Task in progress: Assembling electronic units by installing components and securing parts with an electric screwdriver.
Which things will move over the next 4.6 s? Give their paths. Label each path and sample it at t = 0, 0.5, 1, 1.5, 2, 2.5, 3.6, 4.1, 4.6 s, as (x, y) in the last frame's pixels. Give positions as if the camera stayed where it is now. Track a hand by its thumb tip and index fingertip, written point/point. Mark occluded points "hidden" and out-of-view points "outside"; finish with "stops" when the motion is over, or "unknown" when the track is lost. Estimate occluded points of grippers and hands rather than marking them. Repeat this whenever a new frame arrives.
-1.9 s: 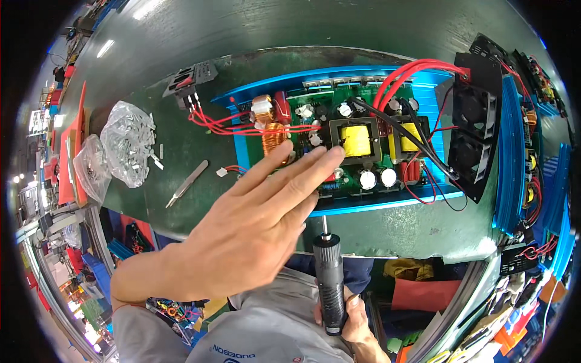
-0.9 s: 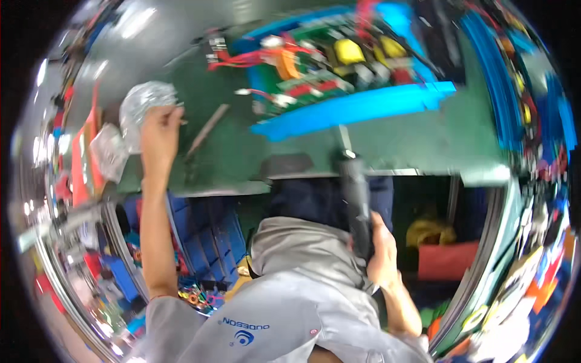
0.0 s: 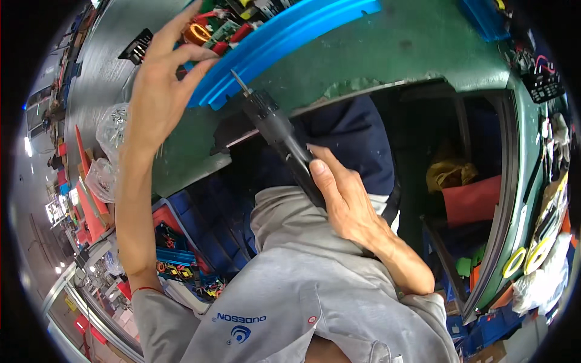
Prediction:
black electric screwdriver: (281, 141) (309, 167) (312, 172) (313, 177) (377, 114) (431, 10) stops
blue inverter unit with circuit board: (263, 32) (263, 32) (263, 32) (263, 32) outside outside stops
blue inverter unit with circuit board: (490, 18) (490, 18) (490, 18) (490, 18) (490, 18) (490, 18) (490, 18) (446, 35) (438, 12)
left hand: (203, 62)/(204, 53) (204, 86)/(207, 82) (203, 85)/(201, 83) (217, 114)/(208, 89) (147, 30)/(137, 31) unknown
right hand: (314, 162)/(302, 154) (328, 164)/(289, 188) (331, 169)/(291, 193) (328, 169)/(290, 191) (372, 156)/(393, 112) outside unknown

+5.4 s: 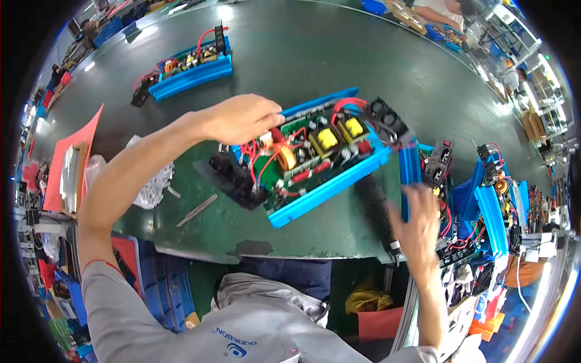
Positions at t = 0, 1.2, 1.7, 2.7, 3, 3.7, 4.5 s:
blue inverter unit with circuit board: (313, 154) (323, 232) (310, 202) (274, 182) (261, 186) stops
metal tweezers: (197, 211) (197, 211) (197, 211) (164, 207) (161, 217) (153, 222) (212, 222)
small metal clip: hidden hidden hidden hidden hidden (179, 215) (257, 233)
black dual-fan end panel: (388, 121) (338, 160) (248, 162) (184, 190) stops
left hand: (279, 119)/(263, 124) (280, 215)/(293, 195) (273, 233)/(263, 217) (168, 217)/(158, 211) (169, 221)/(167, 220) (157, 226)/(161, 215) (219, 227)/(221, 216)
right hand: (393, 206)/(405, 186) (314, 305)/(310, 294) (384, 243)/(399, 223) (260, 232)/(254, 224) (154, 197)/(149, 189) (182, 217)/(178, 207) (267, 234)/(266, 222)

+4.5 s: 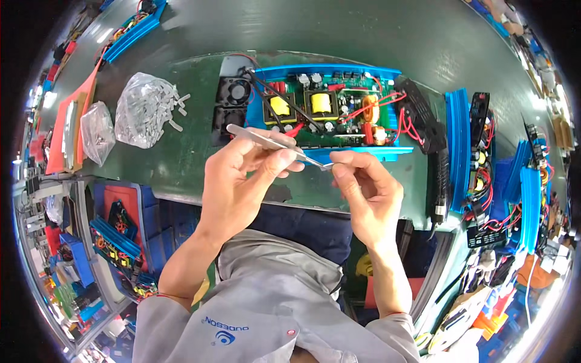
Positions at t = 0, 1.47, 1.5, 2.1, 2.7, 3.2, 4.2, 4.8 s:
black electric screwdriver: (440, 181) (308, 216) (308, 216) (312, 231) (330, 262) (307, 256) (303, 254) (315, 258)
metal tweezers: (275, 146) (292, 116) (292, 116) (293, 140) (289, 192) (270, 138) (205, 200) (310, 195)
left hand: (284, 154)/(284, 142) (300, 121)/(298, 105) (301, 121)/(298, 104) (302, 144)/(303, 139) (305, 180)/(316, 166) (300, 167)/(309, 162) (224, 196)/(208, 186) (289, 201)/(297, 169)
right hand: (337, 169)/(336, 155) (303, 257)/(323, 230) (303, 256)/(324, 229) (345, 249)/(305, 249) (334, 287)/(314, 274) (301, 287)/(302, 273) (303, 282)/(306, 264) (306, 288)/(308, 271)

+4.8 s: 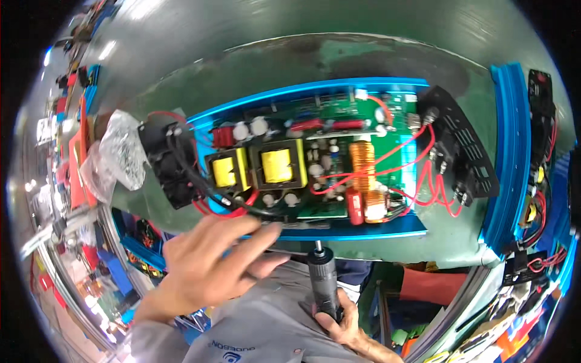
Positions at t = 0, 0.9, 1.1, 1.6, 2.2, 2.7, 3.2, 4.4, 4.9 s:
black electric screwdriver: (324, 283) (325, 293) (358, 293) (409, 283) (472, 225) (479, 224) (487, 223) (297, 259) (296, 269)
blue inverter unit with circuit board: (304, 163) (304, 163) (304, 163) (307, 160) (300, 151) (299, 146) stops
metal tweezers: (286, 256) hidden hidden hidden (211, 112) (171, 165) (153, 195) stops
small metal clip: hidden hidden hidden hidden hidden hidden (146, 146) (250, 197) hidden
left hand: (266, 258)/(262, 231) (266, 251)/(291, 225) (275, 255)/(288, 234) (230, 143)/(230, 104) (217, 110)/(204, 108) (144, 174)/(142, 170) (151, 162)/(145, 149) (227, 205)/(231, 195) (246, 204)/(250, 201)
right hand: (309, 318)/(316, 298) (338, 302)/(306, 301) (350, 317)/(341, 294) (370, 301)/(395, 284) (447, 252)/(484, 228) (424, 230)/(439, 210) (466, 253)/(486, 246) (292, 291)/(314, 268) (326, 290)/(294, 285)

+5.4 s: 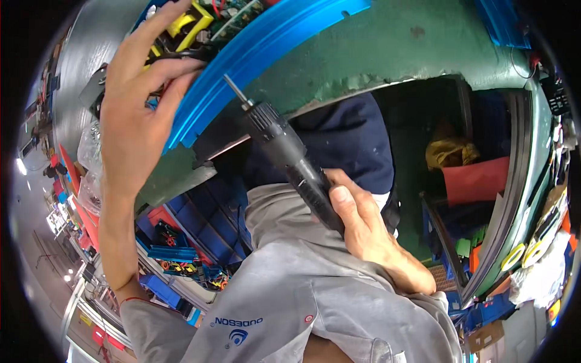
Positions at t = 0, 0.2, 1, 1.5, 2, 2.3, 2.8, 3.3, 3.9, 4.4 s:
black electric screwdriver: (292, 162) (306, 170) (330, 180) (327, 176) (345, 167) (375, 150) (367, 152) (444, 110) (463, 12) hidden
blue inverter unit with circuit board: (241, 41) (241, 41) (241, 41) (241, 41) (241, 41) (241, 41) (241, 41) (241, 41) (241, 41) (203, 42)
black dual-fan end panel: (116, 117) (116, 117) (116, 117) (116, 117) (116, 117) (136, 106) (136, 72) (155, 105) (171, 138) (176, 149)
left hand: (177, 74)/(185, 66) (190, 82)/(188, 73) (210, 95)/(208, 82) (216, 117)/(212, 86) (202, 111)/(188, 73) (158, 126)/(137, 121) (154, 104)/(130, 91) (172, 124)/(125, 112) (196, 146)/(137, 126) (204, 145)/(144, 125)
right hand: (335, 186)/(309, 181) (349, 171)/(301, 199) (370, 177)/(315, 217) (364, 194)/(323, 200) (382, 175)/(333, 191) (384, 195)/(368, 160) (367, 200)/(368, 166) (424, 155)/(434, 126) (467, 56)/(483, 28) (163, 85)/(102, 91)

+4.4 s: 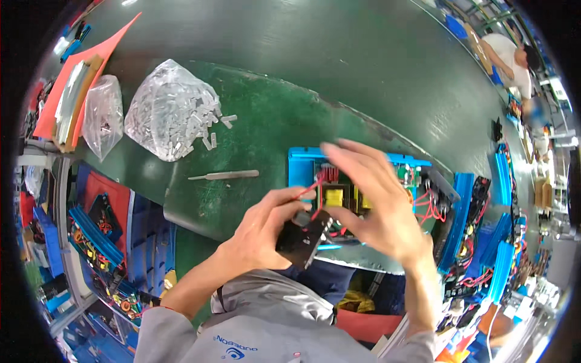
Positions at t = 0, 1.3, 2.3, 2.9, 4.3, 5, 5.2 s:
black electric screwdriver: hidden (434, 256) (438, 246) (340, 277) (318, 289) (321, 285) (323, 284)
blue inverter unit with circuit board: (359, 195) (363, 190) (371, 189) stops
black dual-fan end panel: (303, 238) (335, 156) stops
left hand: (305, 243)/(306, 204) (316, 245)/(303, 219) (206, 133)/(201, 130) (204, 101)/(202, 91) (340, 221)/(345, 213) (336, 241)/(340, 220) (337, 237)/(344, 216)
right hand: (342, 206)/(335, 162) (362, 194)/(390, 168) (424, 259)/(443, 258) (319, 310)/(332, 293) (342, 298)/(292, 301) (347, 304)/(301, 297) (344, 306)/(309, 296)

